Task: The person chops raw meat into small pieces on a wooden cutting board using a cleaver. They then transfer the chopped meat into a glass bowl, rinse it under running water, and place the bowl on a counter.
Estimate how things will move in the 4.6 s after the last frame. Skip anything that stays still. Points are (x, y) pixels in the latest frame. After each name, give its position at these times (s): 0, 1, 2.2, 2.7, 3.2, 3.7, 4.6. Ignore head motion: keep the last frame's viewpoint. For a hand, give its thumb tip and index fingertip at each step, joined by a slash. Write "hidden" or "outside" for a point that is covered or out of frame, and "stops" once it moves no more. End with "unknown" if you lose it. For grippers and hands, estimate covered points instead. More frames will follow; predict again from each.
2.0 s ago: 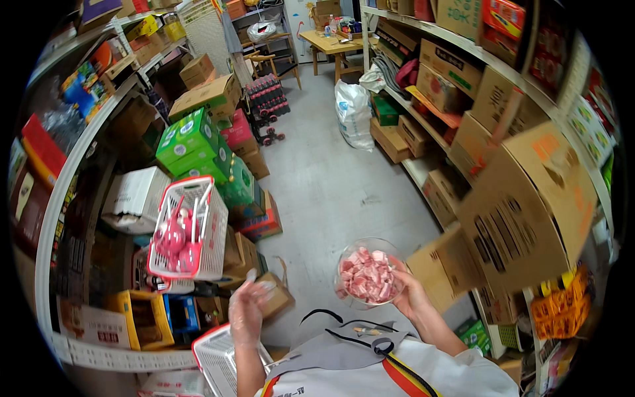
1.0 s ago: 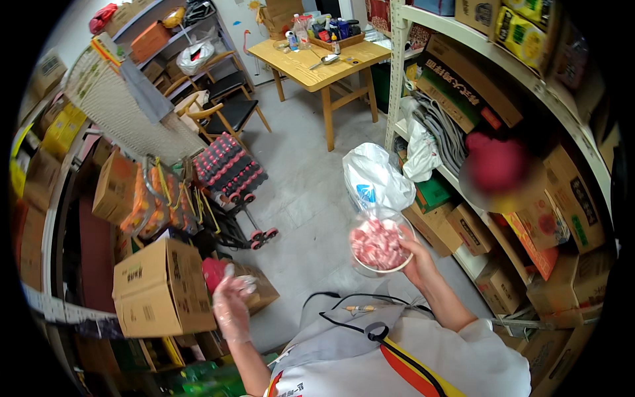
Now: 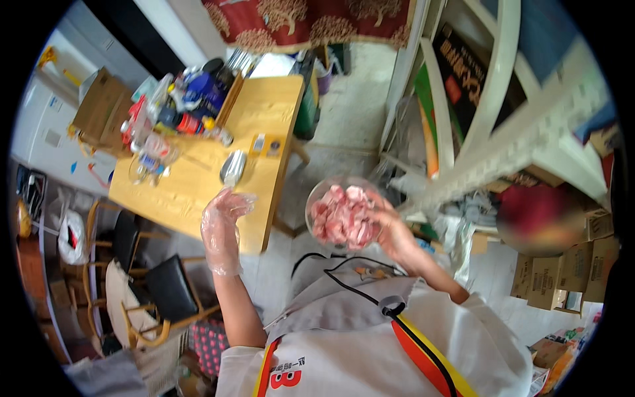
glass bowl of chopped meat: (344, 213) (372, 48) outside outside outside stops
tree-patterned door curtain: (308, 22) outside hidden hidden hidden hidden hidden
left hand: (214, 211)/(228, 189) outside outside outside outside outside outside
right hand: (370, 212)/(365, 190) (385, 47)/(390, 53) outside outside outside outside outside

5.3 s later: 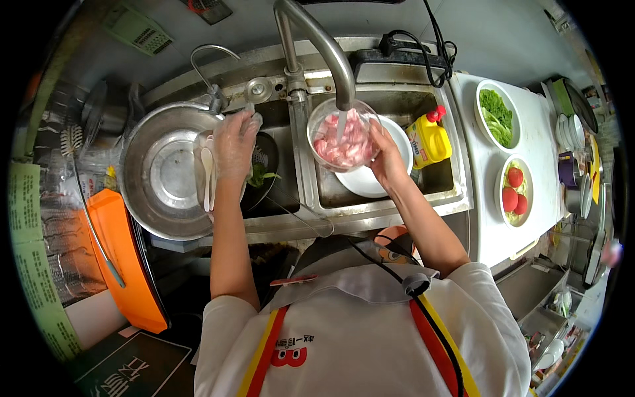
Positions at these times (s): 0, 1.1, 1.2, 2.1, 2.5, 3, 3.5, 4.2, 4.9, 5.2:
glass bowl of chopped meat: (343, 136) (339, 147) (340, 146) (357, 144) (479, 218) (514, 248) (525, 212) (531, 214) stops
metal faucet handle: (280, 88) (282, 93) (283, 90) (269, 84) (301, 96) hidden hidden hidden hidden hidden
left hand: (256, 127)/(251, 115) (289, 103)/(283, 99) (287, 101)/(283, 98) (266, 83)/(261, 87) (306, 115)/(301, 110) (372, 166)/(368, 158) (370, 201)/(364, 186) (482, 226)/(489, 220) (520, 311)/(524, 310) (530, 301)/(533, 301)
right hand: (374, 130)/(367, 123) (366, 141)/(365, 133) (365, 142)/(364, 134) (384, 147)/(378, 136) (487, 232)/(483, 219) (517, 255)/(514, 252) (527, 215)/(524, 217) (457, 324)/(453, 325) (481, 361)/(483, 360) (502, 361)/(507, 362)

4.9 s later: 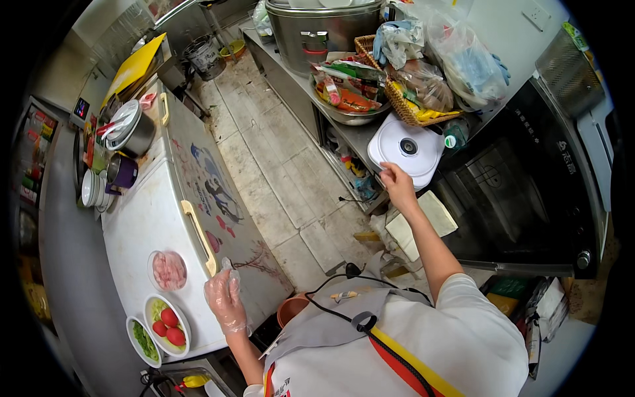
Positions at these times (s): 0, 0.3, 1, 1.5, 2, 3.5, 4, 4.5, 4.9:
pink and white seasoning packet: (330, 90) (330, 90) (335, 95) (327, 99) (325, 101) (345, 80) (315, 74) stops
green seasoning packet: (342, 73) (342, 73) (342, 73) (342, 73) (342, 81) (362, 71) (328, 63) (321, 84) (322, 62)
clear and silver packet: hidden hidden (353, 77) (353, 77) (353, 77) (376, 70) (333, 53) stops
red chili packet: hidden hidden (356, 82) (356, 82) (356, 82) (356, 82) (356, 82) (349, 92) (370, 85)
left hand: (234, 282)/(228, 272) (227, 222)/(223, 213) (242, 97)/(245, 91) (267, 87)/(270, 81) (280, 75)/(285, 69) (270, 74)/(275, 68) (277, 74)/(281, 66) (291, 72)/(296, 65) (304, 64)/(309, 57)
right hand: (384, 175)/(382, 165) (367, 127)/(366, 111) (353, 117)/(352, 112) (348, 122)/(347, 115) (355, 115)/(357, 111) (369, 90)/(371, 88) (350, 63)/(351, 54) (344, 93)/(345, 89) (345, 84)/(345, 86)

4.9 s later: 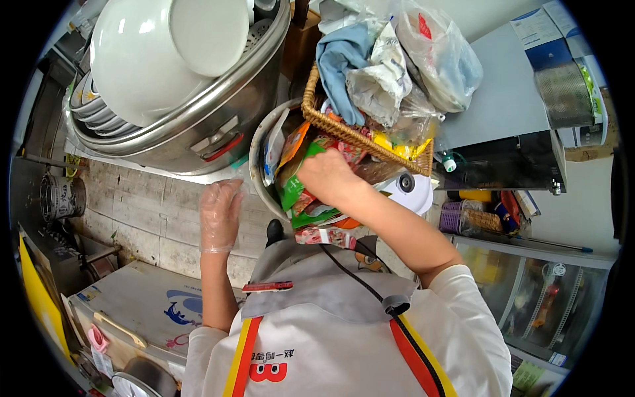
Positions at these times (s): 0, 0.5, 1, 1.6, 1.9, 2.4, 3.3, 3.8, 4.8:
clear and silver packet: (330, 193) (330, 193) (348, 183) (347, 188) (348, 192) (315, 184) hidden hidden hidden
red chili packet: (342, 154) (324, 166) (324, 166) (324, 166) (324, 166) (324, 166) hidden hidden hidden
left hand: (241, 194)/(240, 181) (236, 197)/(236, 183) (229, 201)/(230, 188) (223, 208)/(224, 195) (223, 205)/(226, 193) (241, 202)/(251, 187) (484, 251)/(490, 248) (500, 231)/(506, 231) (522, 227)/(521, 226)
right hand: (319, 179)/(318, 180) (330, 151)/(329, 134) (371, 197)/(369, 191) (360, 224)/(346, 211) (354, 231)/(348, 217) (321, 166)/(322, 162) (428, 310)/(422, 311) (385, 323)/(376, 322) (454, 291)/(445, 291)

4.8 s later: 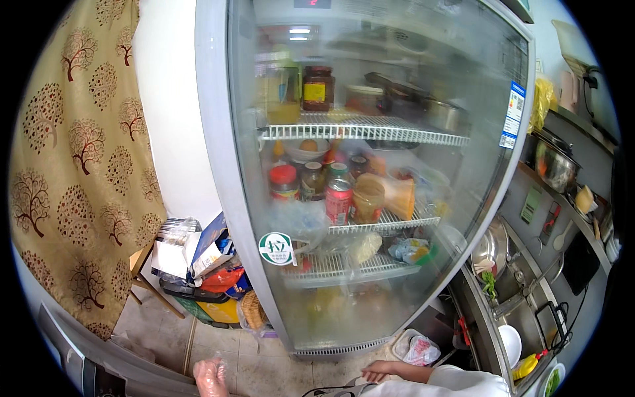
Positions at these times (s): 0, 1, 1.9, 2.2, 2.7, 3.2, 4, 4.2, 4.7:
tree-patterned door curtain: (84, 169) (84, 169) (119, 198) (116, 185) (133, 181) (171, 202) hidden hidden hidden
left hand: (218, 367)/(218, 368) (166, 338)/(162, 335) (107, 309)/(107, 309) (96, 287)/(95, 286) (90, 283)/(91, 284) (77, 275)/(79, 278) (53, 296)/(55, 297) (52, 304)/(54, 305) unknown
right hand: (360, 370)/(362, 377) (119, 298)/(117, 297) (102, 171)/(97, 175) (108, 155)/(108, 151) (134, 149)/(141, 135) (169, 167)/(176, 161) (92, 200)/(95, 194) (67, 235)/(66, 232) unknown

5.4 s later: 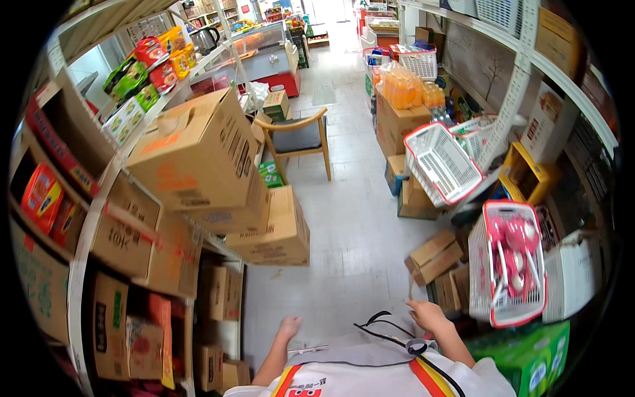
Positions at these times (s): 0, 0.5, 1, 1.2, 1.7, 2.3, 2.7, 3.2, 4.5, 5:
left hand: (299, 322)/(296, 324) (309, 165)/(309, 166) (302, 101)/(301, 102) (311, 88)/(311, 90) (302, 116)/(301, 120) (313, 58)/(312, 60) (304, 70)/(303, 72) (314, 47)/(313, 48) (355, 28)/(355, 29) (355, 33)/(353, 35)
right hand: (411, 313)/(408, 304) (381, 153)/(377, 150) (366, 95)/(364, 95) (367, 86)/(366, 86) (333, 62)/(331, 62) (345, 52)/(345, 54) (333, 40)/(332, 41) (338, 35)/(338, 36) (368, 30)/(369, 31) (383, 25)/(383, 26)

